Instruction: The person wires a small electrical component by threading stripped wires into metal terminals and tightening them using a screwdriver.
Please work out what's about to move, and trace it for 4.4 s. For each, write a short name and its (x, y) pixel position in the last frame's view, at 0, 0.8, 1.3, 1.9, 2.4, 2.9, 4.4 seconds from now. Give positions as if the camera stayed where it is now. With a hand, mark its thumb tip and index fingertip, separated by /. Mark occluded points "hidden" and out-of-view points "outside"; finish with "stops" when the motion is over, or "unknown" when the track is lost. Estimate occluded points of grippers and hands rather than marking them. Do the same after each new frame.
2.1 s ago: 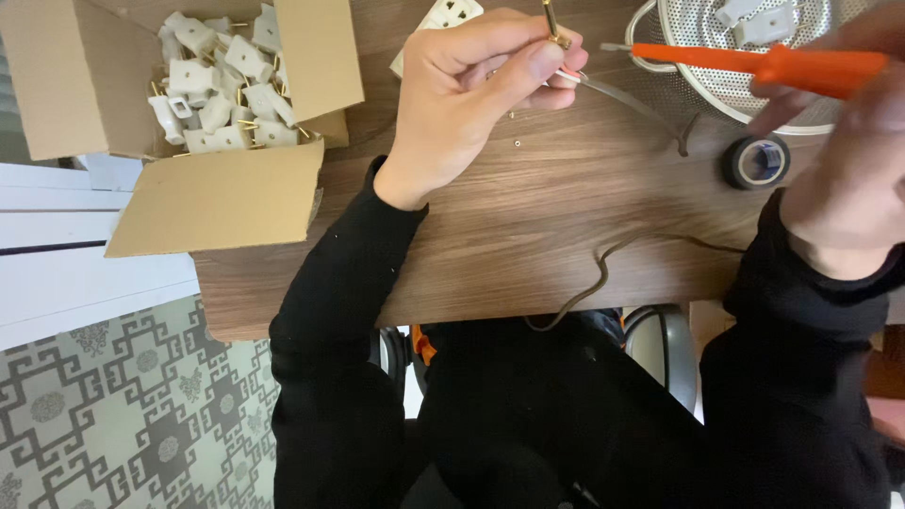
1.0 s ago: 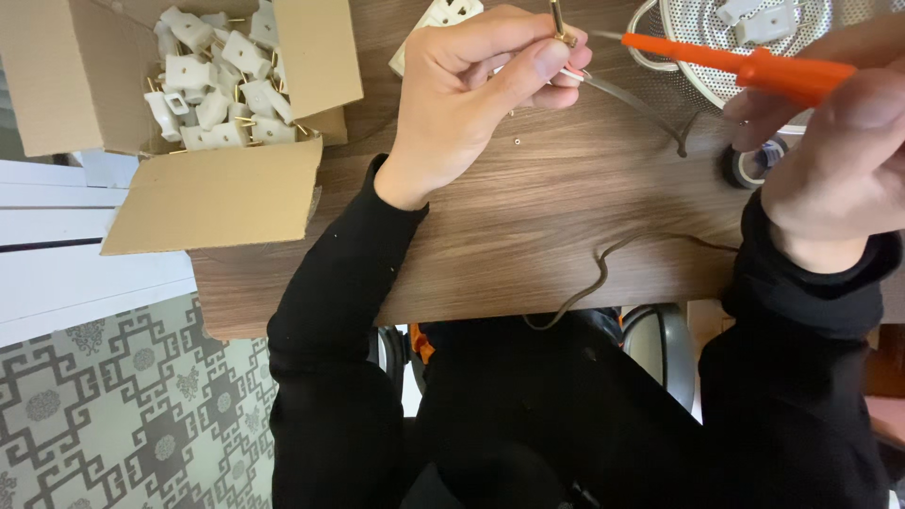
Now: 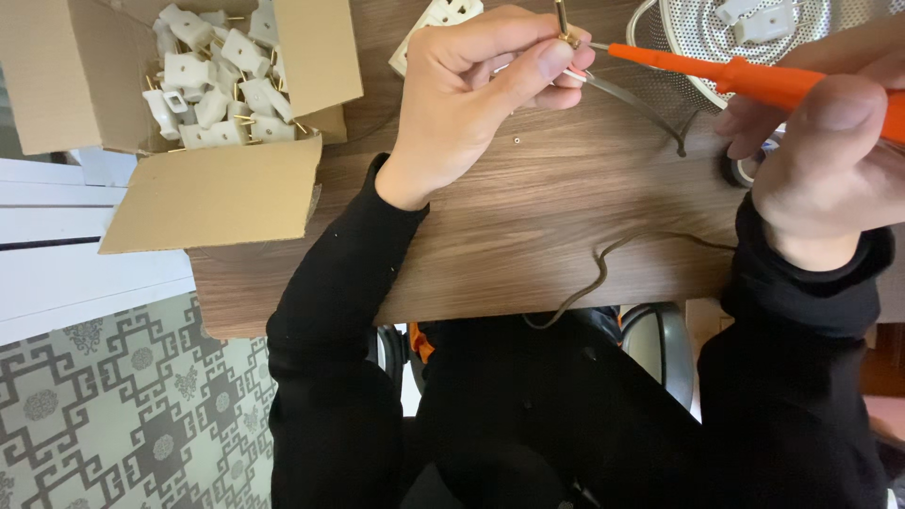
orange tester screwdriver: (752, 79) (764, 76) (751, 83) (734, 72) (747, 43) (741, 63) (751, 28)
left hand: (563, 56)/(583, 36) (563, 58)/(580, 38) (563, 58)/(578, 40) (553, 42)/(572, 21) (548, 44)/(566, 22) (545, 45)/(562, 19) (559, 57)/(573, 35)
right hand: (856, 87)/(745, 90) (865, 80)/(749, 104) (848, 90)/(733, 86) (748, 123)/(725, 139) (794, 58)/(763, 71) (757, 90)/(823, 44) outside/(794, 75)

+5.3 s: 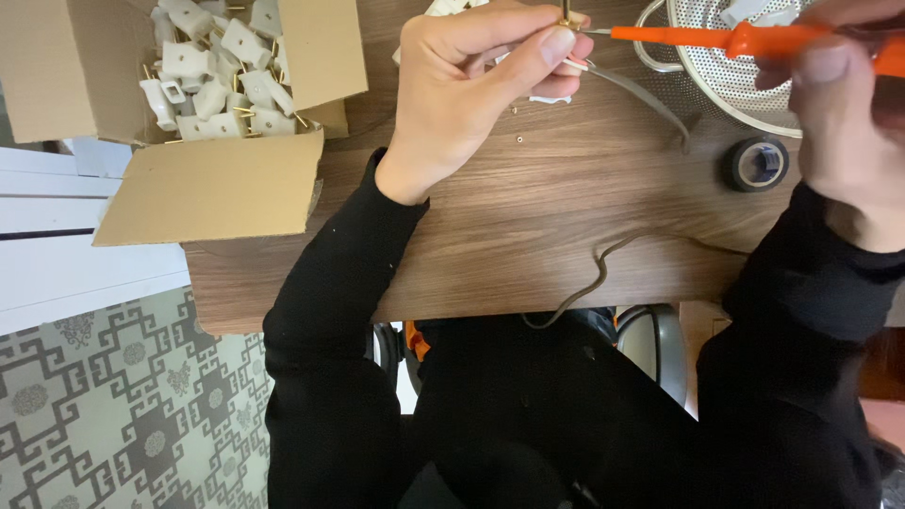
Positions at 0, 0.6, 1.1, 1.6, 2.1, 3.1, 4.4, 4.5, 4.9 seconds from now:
orange tester screwdriver: (756, 41) (764, 38) (764, 36) (757, 38) (767, 38) (762, 29) hidden hidden (616, 48)
brown two-core cable: (662, 110) (660, 114) (658, 120) (660, 110) (656, 118) (661, 111) (658, 96) (661, 93) (584, 47)
left hand: (565, 50)/(579, 26) (568, 51)/(585, 34) (573, 60)/(588, 33) (565, 47)/(577, 29) (573, 58)/(587, 39) (570, 48)/(586, 38) (547, 21)/(565, 1) stops
right hand: (833, 62)/(753, 61) (827, 57)/(756, 67) (845, 26)/(809, 24) (833, 54)/(799, 26) (848, 34)/(804, 61) (819, 57)/(788, 71) unknown

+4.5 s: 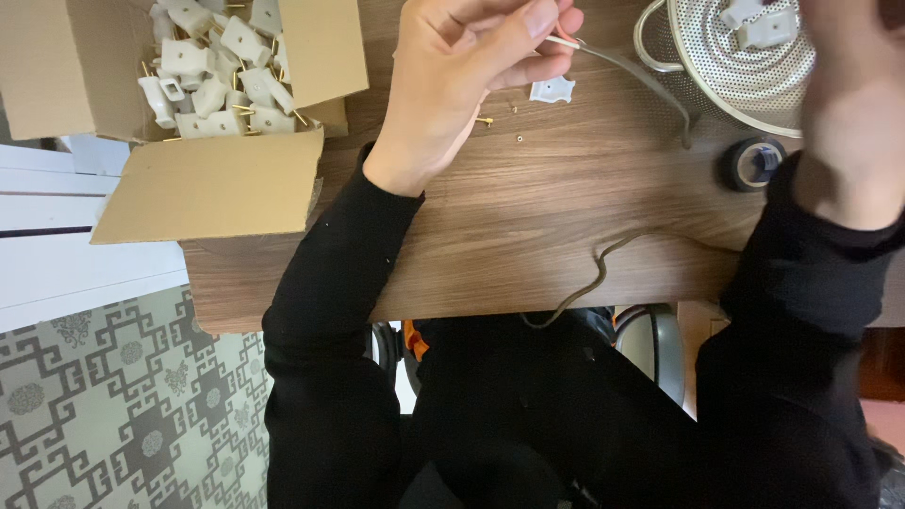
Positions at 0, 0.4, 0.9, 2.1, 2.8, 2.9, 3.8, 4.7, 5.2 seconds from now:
orange tester screwdriver: hidden (617, 47) (613, 79) (636, 72) (650, 78) (654, 81) (668, 62) (637, 84) (653, 46)
brown two-core cable: (662, 92) (585, 45) (597, 59) (608, 63) (622, 68) (627, 72) (635, 49) (689, 158) (690, 157)
brass plug pin: hidden hidden hidden hidden (567, 41) (570, 47) (573, 12) (603, 33) (620, 45)
left hand: (549, 19)/(569, 0) (550, 21)/(570, 5) (548, 5)/(562, 9) (570, 54)/(576, 28) (572, 51)/(564, 60) (575, 54)/(563, 71) (571, 47)/(577, 43) (583, 72)/(581, 77) (578, 77)/(582, 84)

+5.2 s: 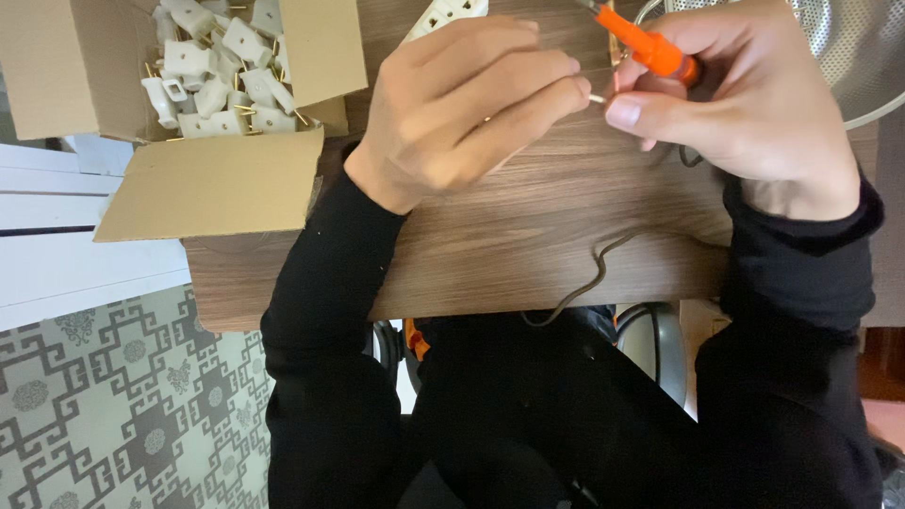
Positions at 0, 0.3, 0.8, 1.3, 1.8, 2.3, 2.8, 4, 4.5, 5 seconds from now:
orange tester screwdriver: (648, 47) (658, 64) (648, 83) (645, 88) (643, 73) (639, 45) (623, 22) outside outside outside
brown two-core cable: (684, 156) (624, 94) (604, 109) (604, 112) (601, 99) (597, 81) (588, 60) (699, 138) (670, 260) (660, 258)
brass plug pin: (615, 45) (627, 26) (621, 47) (615, 54) (612, 39) (608, 14) (580, 17) outside outside outside
left hand: (572, 76)/(576, 83) (602, 105)/(589, 74) (596, 108)/(583, 88) (590, 109)/(579, 107) (584, 91)/(574, 92) (570, 64)/(570, 78) (559, 35)/(569, 50) (481, 130)/(478, 131) (522, 89)/(523, 72) (512, 43)/(524, 22)
right hand: (601, 111)/(618, 97) (603, 102)/(629, 101) (600, 110)/(625, 103) (601, 109)/(631, 110) (601, 98)/(630, 98) (594, 79)/(620, 83) (577, 64)/(589, 64) (612, 4)/(622, 2) (620, 18)/(633, 20) (616, 7)/(624, 9)

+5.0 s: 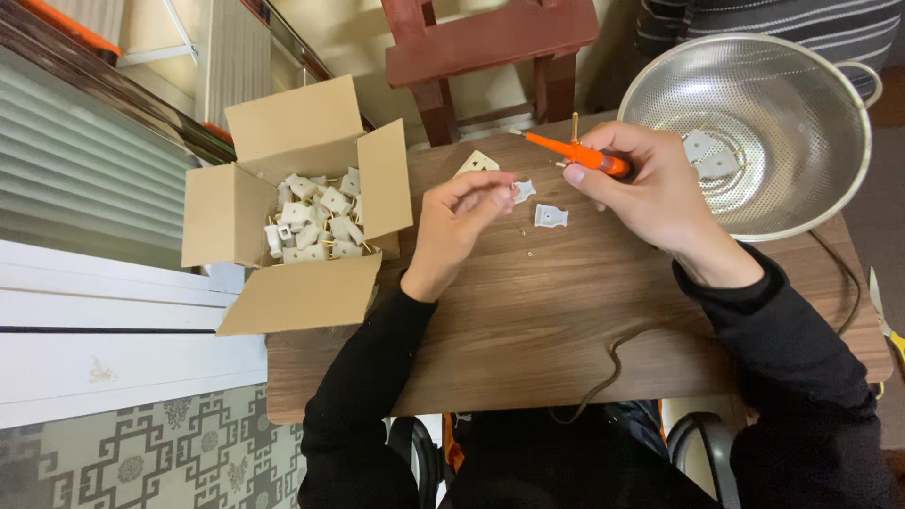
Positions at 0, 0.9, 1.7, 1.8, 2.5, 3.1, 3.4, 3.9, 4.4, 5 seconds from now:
orange tester screwdriver: (577, 153) (564, 168) (556, 211) (552, 219) (530, 248) (530, 247) (530, 247) (510, 263) (501, 275) (498, 274)
brown two-core cable: (633, 332) (642, 340) (564, 310) (561, 308) (513, 223) (517, 222) (515, 222) (607, 225) (647, 260) (631, 266)
brass plug pin: (575, 127) (568, 142) (501, 192) (495, 198) (472, 235) (478, 233) (475, 234) (457, 245) (469, 260) (472, 253)
brass plug pin: hidden hidden (481, 201) (485, 203) (483, 210) (490, 220) (492, 219) (442, 170) (456, 172) (473, 187)
left hand: (506, 192)/(514, 180) (511, 196)/(516, 188) (495, 216)/(498, 198) (501, 215)/(501, 202) (493, 221)/(501, 208) (501, 230)/(511, 216) (505, 229)/(511, 217) (456, 178)/(457, 159) (468, 182)/(454, 153) (484, 202)/(473, 165)
right hand: (566, 170)/(572, 170) (555, 182)/(560, 182) (551, 198)/(554, 199) (548, 199)/(552, 206) (554, 240)/(547, 221) (557, 232)/(545, 223) (556, 232)/(544, 222) (512, 254)/(505, 253) (522, 269)/(504, 268) (523, 266)/(510, 266)

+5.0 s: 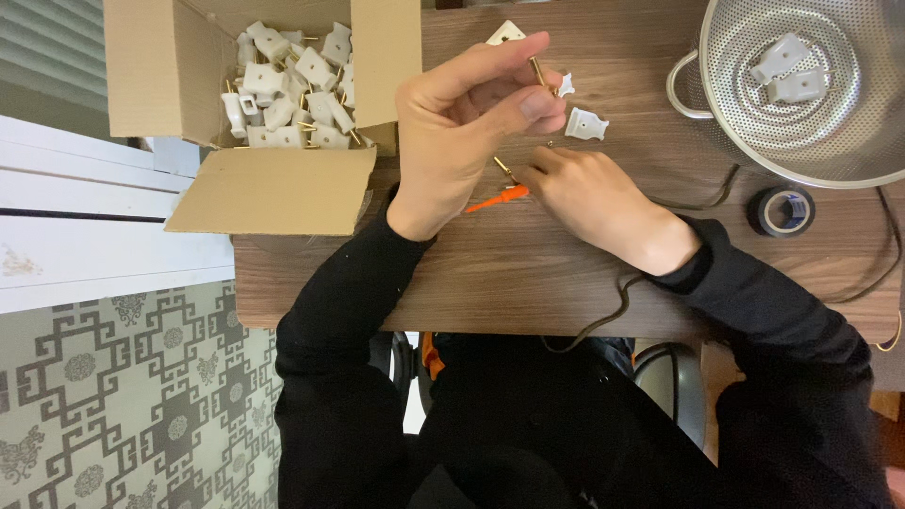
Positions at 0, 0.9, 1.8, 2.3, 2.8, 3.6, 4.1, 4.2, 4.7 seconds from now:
orange tester screwdriver: (515, 192) (726, 114) (723, 127) (720, 146) (711, 139) (729, 159) (725, 158) (724, 162) (721, 164)
brown two-core cable: (686, 206) (638, 200) stops
brass plug pin: (542, 76) (543, 93) (542, 100) (548, 109) (532, 108) (543, 132) stops
left hand: (546, 102)/(542, 40) (551, 118)/(547, 67) (554, 125)/(547, 80) (555, 122)/(549, 90) (546, 120)/(533, 94) (550, 133)/(543, 119) (540, 127)/(539, 120) stops
right hand: (545, 186)/(530, 184) (725, 127)/(754, 92) (724, 136)/(753, 120) (775, 150)/(778, 131) (759, 157)/(799, 125) (790, 161)/(800, 178) (789, 173)/(764, 174) (813, 175)/(802, 174) (761, 179)/(756, 197)

